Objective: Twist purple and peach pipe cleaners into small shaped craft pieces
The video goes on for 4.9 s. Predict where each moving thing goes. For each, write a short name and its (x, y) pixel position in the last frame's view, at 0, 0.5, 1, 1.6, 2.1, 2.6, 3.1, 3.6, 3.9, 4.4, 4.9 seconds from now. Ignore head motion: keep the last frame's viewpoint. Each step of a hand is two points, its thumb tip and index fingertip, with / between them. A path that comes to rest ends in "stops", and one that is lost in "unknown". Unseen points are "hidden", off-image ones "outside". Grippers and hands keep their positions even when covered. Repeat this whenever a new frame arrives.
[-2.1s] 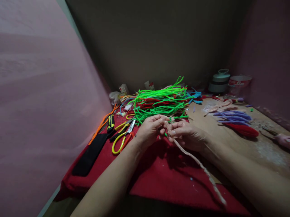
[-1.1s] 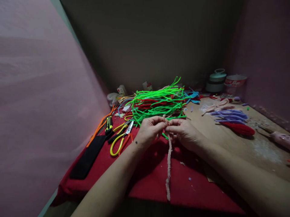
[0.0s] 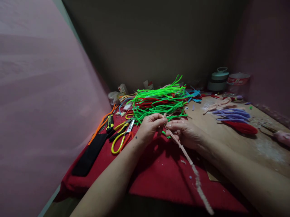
peach pipe cleaner: (187, 156) (198, 153) (197, 150) (195, 150) (188, 145) (191, 146) (198, 147) (197, 143) (184, 152) (190, 150) (191, 151)
left hand: (168, 119)/(165, 123) (167, 118)/(166, 124) (166, 116)/(165, 125) (167, 119)/(165, 125) (170, 121)/(168, 123) (169, 122)/(167, 126) (165, 125)/(166, 128) (166, 120)/(165, 125) (167, 123)/(167, 127) (167, 125)/(166, 130) (146, 134)/(144, 137)
right hand: (167, 127)/(167, 129) (166, 127)/(169, 131) (166, 129)/(165, 133) (169, 130)/(167, 130) (168, 122)/(168, 125) (168, 126)/(169, 128) (168, 128)/(169, 129) (169, 126)/(167, 127) (165, 126)/(167, 131) (168, 124)/(169, 125) (168, 124)/(168, 123)

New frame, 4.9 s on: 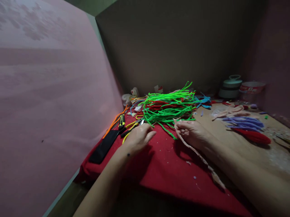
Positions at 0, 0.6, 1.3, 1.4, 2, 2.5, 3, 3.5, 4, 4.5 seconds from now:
peach pipe cleaner: (196, 152) (200, 151) (199, 151) (198, 149) (197, 146) (191, 145) (185, 146) (183, 148) (183, 148) (186, 148)
scissors with yellow and orange handles: (134, 131) (136, 137) (146, 131) (145, 129) (168, 130) (170, 132) (171, 134) (170, 135) (170, 135) (160, 129)
left hand: (155, 132)/(153, 135) (130, 145)/(131, 140) (155, 142)/(152, 132) (159, 136)/(153, 127) (165, 139)/(169, 125) (166, 141)/(168, 127) (168, 143)/(169, 135) (165, 143)/(167, 138) (164, 142)/(166, 138) (158, 136)/(157, 134)
right hand: (176, 125)/(176, 125) (177, 123)/(175, 120) (178, 122)/(177, 118) (177, 123)/(177, 118) (182, 119)/(185, 116) (182, 118)/(185, 117) (181, 118)/(184, 118) (180, 119)/(183, 119) stops

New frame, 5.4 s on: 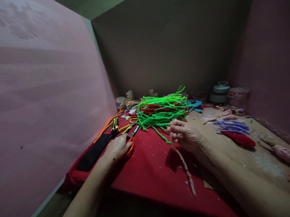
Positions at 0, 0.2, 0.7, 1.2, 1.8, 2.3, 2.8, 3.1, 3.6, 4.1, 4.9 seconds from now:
peach pipe cleaner: (179, 155) (179, 155) (172, 155) (172, 154) (162, 140) (160, 129) (168, 132) (170, 126) (168, 124) (165, 125) (163, 124)
left hand: (132, 142)/(129, 141) (137, 139)/(135, 139) (174, 130)/(173, 135) (170, 129)/(174, 133) (166, 135)/(167, 132) (162, 128)/(166, 131) (168, 131)/(171, 128) (171, 128)/(169, 124) (168, 126)/(167, 127) (170, 131)/(171, 132) (167, 126)/(167, 129)
right hand: (170, 126)/(171, 126) (170, 126)/(171, 126) (172, 123)/(169, 122) (173, 120)/(170, 123) (173, 121)/(176, 122) (174, 120)/(175, 115) (173, 120)/(173, 122) (174, 119)/(176, 122) (168, 128)/(167, 123) (165, 137)/(160, 127) (167, 132)/(169, 133)

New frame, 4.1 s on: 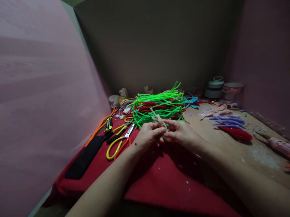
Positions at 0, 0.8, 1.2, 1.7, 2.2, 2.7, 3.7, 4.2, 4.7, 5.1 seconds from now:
left hand: (169, 129)/(169, 131) (165, 124)/(165, 127) (169, 125)/(167, 127) (163, 123)/(164, 126) (163, 123)/(164, 126) (162, 122)/(163, 126) (165, 128)/(164, 131) (165, 128)/(164, 131) (166, 128)/(164, 131) (164, 127)/(165, 128)
right hand: (163, 136)/(157, 125) (165, 130)/(167, 131) (166, 131)/(168, 131) (165, 127)/(168, 129) (165, 131)/(165, 128) (164, 130)/(163, 128) (163, 131)/(166, 134) (164, 132)/(168, 134) (164, 132)/(168, 135) (164, 130)/(169, 133)

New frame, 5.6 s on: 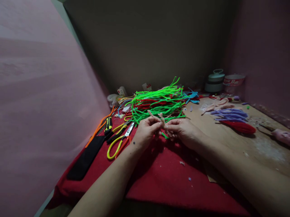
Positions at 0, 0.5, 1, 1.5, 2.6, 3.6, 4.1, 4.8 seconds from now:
peach pipe cleaner: (163, 123) (165, 123) (161, 126) (159, 127) (165, 122) (162, 126) (162, 128) (164, 133)
left hand: (164, 123)/(162, 124) (165, 125)/(171, 124) (164, 130)/(164, 133) (161, 129)/(161, 132) (164, 127)/(162, 131) (162, 127)/(161, 132) (163, 131)/(163, 136) (162, 132)/(161, 137)
right hand: (163, 126)/(169, 130) (168, 129)/(173, 130) (165, 131)/(167, 136) (165, 129)/(164, 134) (165, 129)/(166, 135) (165, 128)/(161, 130) (163, 131)/(162, 133) (164, 137)/(168, 141)

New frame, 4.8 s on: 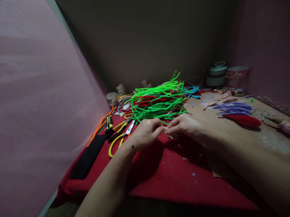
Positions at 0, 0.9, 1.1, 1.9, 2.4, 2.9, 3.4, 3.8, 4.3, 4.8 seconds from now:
peach pipe cleaner: (166, 129) (169, 118) (169, 117) (167, 117) (166, 114) (163, 125) (164, 131) (167, 127) (168, 118) (168, 120)
left hand: (164, 128)/(163, 133) (174, 127)/(169, 127) (172, 123)/(169, 127) (169, 124)/(168, 127) (163, 117)/(162, 125) (164, 122)/(162, 124) (165, 119)/(163, 123) (167, 119)/(164, 125) (171, 123)/(166, 127) (171, 125)/(167, 130)
right hand: (166, 133)/(170, 137) (168, 117)/(171, 118) (168, 117)/(172, 120) (167, 118)/(166, 119) (167, 118)/(171, 123) (162, 127)/(165, 132) (163, 124)/(170, 132) (166, 124)/(171, 128) (165, 118)/(169, 122) (166, 123)/(169, 124)

